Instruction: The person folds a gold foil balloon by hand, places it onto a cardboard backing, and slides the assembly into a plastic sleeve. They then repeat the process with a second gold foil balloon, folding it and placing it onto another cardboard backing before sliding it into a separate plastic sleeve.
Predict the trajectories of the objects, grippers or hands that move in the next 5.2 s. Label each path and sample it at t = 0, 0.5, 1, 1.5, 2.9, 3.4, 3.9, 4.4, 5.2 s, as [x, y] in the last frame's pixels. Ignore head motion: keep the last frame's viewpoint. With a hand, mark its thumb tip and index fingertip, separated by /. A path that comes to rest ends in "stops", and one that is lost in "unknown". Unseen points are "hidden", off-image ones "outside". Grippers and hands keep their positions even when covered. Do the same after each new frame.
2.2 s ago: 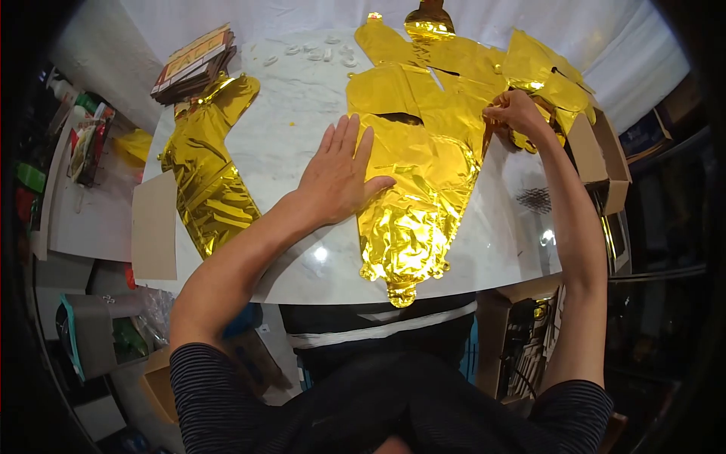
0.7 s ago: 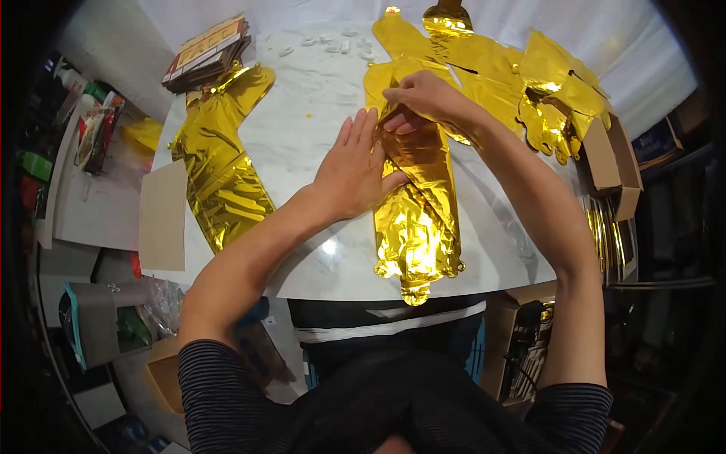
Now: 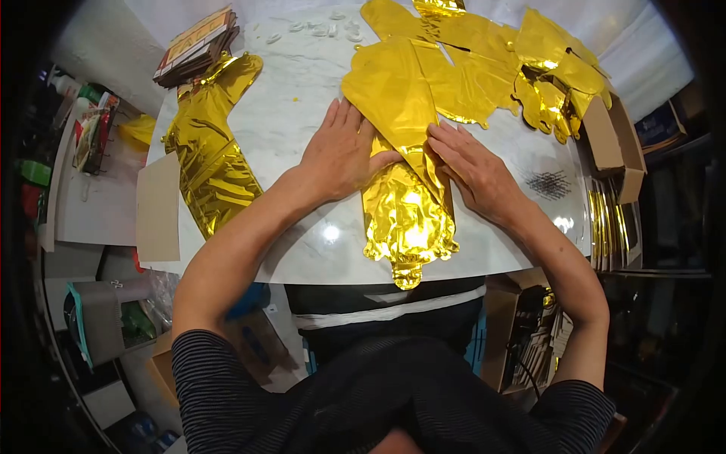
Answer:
gold foil balloon: [405, 159] [405, 169] [400, 164] [401, 165] [406, 170] [406, 172] stops
left hand: [397, 156]/[379, 101] [394, 155]/[375, 102] [383, 149]/[373, 104] [382, 171]/[391, 148] [381, 171]/[391, 143] [381, 171]/[395, 148] [381, 173]/[395, 147] [385, 172]/[400, 152] [378, 179]/[398, 151]
right hand: [449, 169]/[431, 140] [429, 167]/[417, 138] [421, 173]/[412, 139] [420, 173]/[414, 137] [434, 149]/[421, 113] [447, 176]/[436, 131] [443, 180]/[435, 136] [447, 221]/[435, 167] [451, 217]/[427, 192]

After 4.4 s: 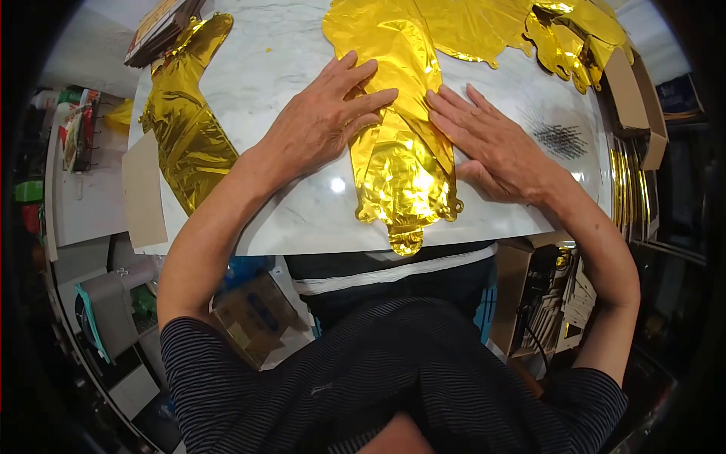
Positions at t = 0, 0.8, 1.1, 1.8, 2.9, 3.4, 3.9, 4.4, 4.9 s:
left hand: [374, 119]/[391, 94] [367, 128]/[389, 94] [368, 129]/[389, 95] [370, 131]/[391, 97] [368, 128]/[394, 100] [372, 132]/[396, 100] stops
right hand: [452, 176]/[435, 111] [456, 171]/[426, 141] [468, 194]/[447, 170] [473, 140]/[435, 107] [485, 195]/[457, 172] [463, 129]/[434, 86] [413, 107]/[402, 50] [409, 91]/[405, 40] [407, 99]/[393, 52]

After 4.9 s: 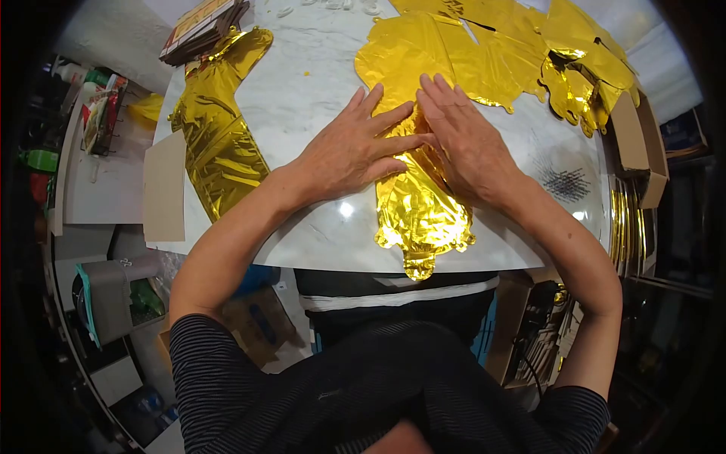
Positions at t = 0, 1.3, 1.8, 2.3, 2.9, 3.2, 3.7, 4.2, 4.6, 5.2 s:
gold foil balloon: [415, 153] [412, 140] [414, 140] [415, 143] [415, 145] [413, 141] [420, 145] [419, 150] [420, 148] [416, 63]
left hand: [402, 168]/[423, 140] [381, 42]/[386, 46] [428, 60]/[408, 58] [435, 51]/[411, 59] [393, 70]/[397, 37] [392, 155]/[404, 107] [383, 160]/[392, 111] [382, 160]/[401, 125] [385, 161]/[401, 126] [364, 120]/[370, 74]
right hand: [431, 137]/[424, 93] [422, 147]/[431, 102] [423, 147]/[432, 103] [421, 148]/[428, 101] [421, 150]/[426, 104] [420, 150]/[424, 105] [486, 135]/[468, 107] [482, 181]/[468, 169] [462, 157]/[446, 144] [445, 75]/[464, 98]

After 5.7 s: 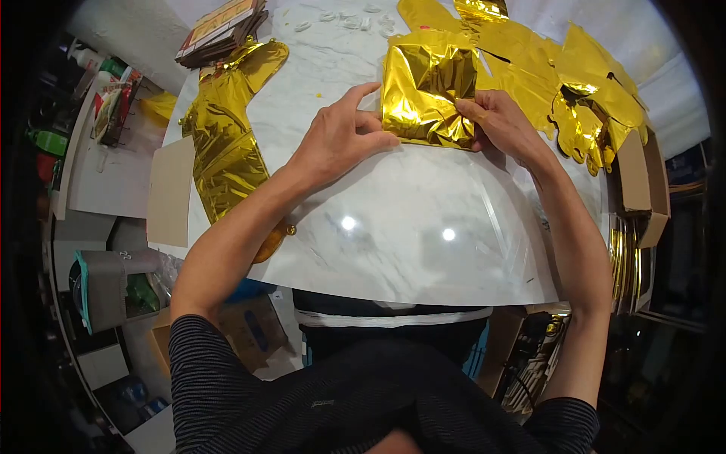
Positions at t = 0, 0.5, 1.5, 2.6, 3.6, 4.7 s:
left hand: [393, 139]/[377, 94] [389, 132]/[374, 87] [391, 129]/[375, 82] [422, 201]/[427, 123] [424, 201]/[426, 126] [389, 131]/[407, 102]
right hand: [456, 101]/[465, 126] [459, 120]/[464, 107] [465, 138]/[477, 102] [464, 139]/[475, 108] [471, 126]/[473, 97] unknown

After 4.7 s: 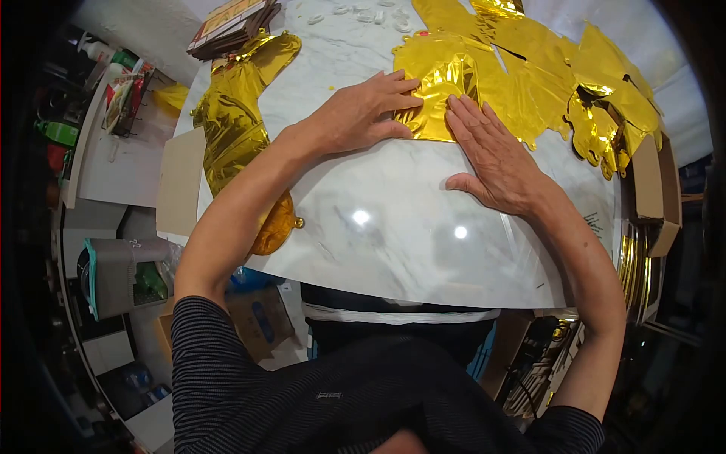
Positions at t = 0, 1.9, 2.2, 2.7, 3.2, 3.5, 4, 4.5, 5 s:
left hand: [402, 126]/[420, 96] [404, 127]/[387, 143] [386, 113]/[367, 118] [452, 113]/[458, 62] [451, 124]/[460, 72] [452, 124]/[465, 76] [453, 126]/[471, 85] [454, 130]/[472, 89] [453, 130]/[473, 91]

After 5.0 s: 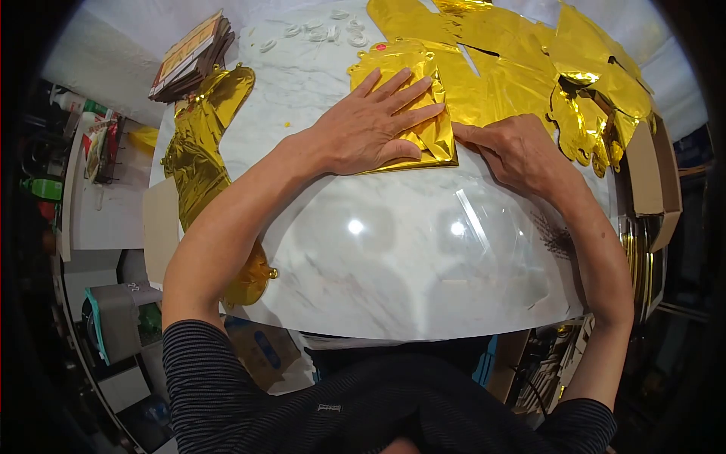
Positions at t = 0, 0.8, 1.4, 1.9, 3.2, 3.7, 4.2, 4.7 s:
left hand: [421, 154]/[439, 105] [417, 153]/[441, 111] [419, 157]/[442, 114] [417, 178]/[445, 136] [419, 171]/[447, 135] unknown
right hand: [479, 144]/[458, 130] [486, 150]/[462, 130] [478, 201]/[453, 159] [478, 201]/[452, 159] [465, 72]/[442, 51] [427, 67]/[453, 84] [424, 70]/[445, 80] [429, 63]/[447, 77]

